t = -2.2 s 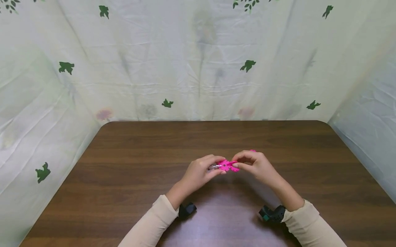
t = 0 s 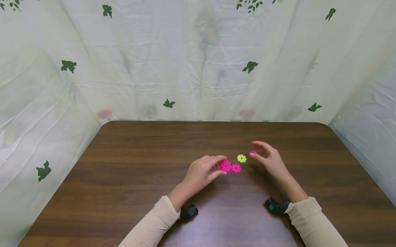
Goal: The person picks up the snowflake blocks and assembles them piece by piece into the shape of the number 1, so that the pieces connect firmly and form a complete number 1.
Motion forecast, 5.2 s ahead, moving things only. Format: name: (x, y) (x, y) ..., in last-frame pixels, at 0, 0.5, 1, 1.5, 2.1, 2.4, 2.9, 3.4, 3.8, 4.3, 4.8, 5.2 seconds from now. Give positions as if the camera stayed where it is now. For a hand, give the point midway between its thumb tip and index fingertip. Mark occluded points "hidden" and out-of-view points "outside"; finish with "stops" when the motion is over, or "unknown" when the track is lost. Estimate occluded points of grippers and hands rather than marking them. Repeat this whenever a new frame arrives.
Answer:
pink snowflake block: (253, 153) (253, 155) (254, 158) (248, 156) (237, 163) (235, 164) (232, 166) (231, 164) (232, 164) (229, 167) stops
right hand: (245, 149) (247, 154) (247, 157) (241, 155) (233, 163) (230, 165) (228, 167) (226, 166) (227, 165) (224, 167) (225, 165) (230, 162)

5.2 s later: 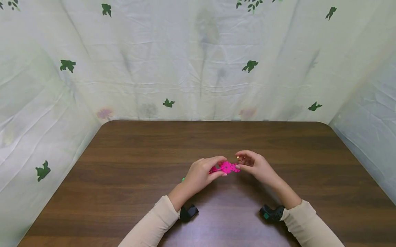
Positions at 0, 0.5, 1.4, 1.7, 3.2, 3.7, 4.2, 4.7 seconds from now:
pink snowflake block: (226, 167) (226, 167) (225, 167) (225, 166) (225, 167) (223, 166) (221, 168) (218, 168)
pink snowflake block: (236, 169) (236, 169) (237, 163) (236, 163) (233, 165) (231, 164) (229, 166) (226, 167)

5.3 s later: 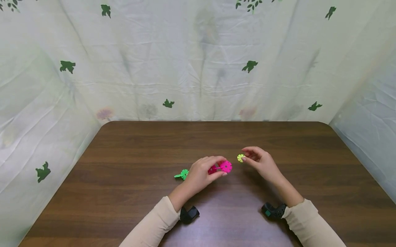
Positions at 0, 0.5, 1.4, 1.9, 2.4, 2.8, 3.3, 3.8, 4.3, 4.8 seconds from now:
pink snowflake block: (218, 168) (218, 168) (218, 169) (218, 168) (218, 168) (218, 169) (218, 168) (219, 169) (229, 165) (232, 162)
pink snowflake block: (226, 167) (226, 167) (226, 167) (226, 167) (226, 167) (226, 167) (226, 167) (227, 167) (236, 162) (239, 158)
yellow snowflake block: (241, 158) (242, 158) (244, 158) (239, 159) (236, 162) (235, 164) (233, 164) (235, 165) (244, 159) (245, 155)
left hand: (220, 167) (221, 167) (221, 168) (221, 168) (221, 168) (221, 168) (222, 168) (221, 168) (212, 161) (209, 169)
right hand: (236, 155) (236, 157) (238, 157) (235, 159) (232, 163) (231, 165) (229, 166) (225, 166) (234, 159) (236, 155)

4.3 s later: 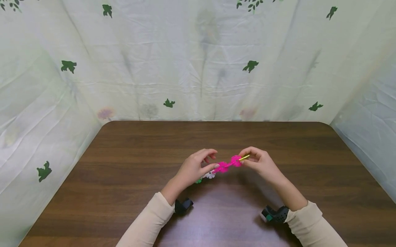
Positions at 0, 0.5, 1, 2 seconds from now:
green, white and pink snowflake block chain: (215, 172) (218, 170) (220, 173) (225, 179)
pink snowflake block: (236, 161) (239, 158) (235, 151) (224, 152)
yellow snowflake block: (244, 158) (246, 154) (241, 144) (226, 146)
left hand: (212, 161) (209, 168) (214, 168) (218, 171)
right hand: (234, 159) (236, 154) (235, 144) (220, 145)

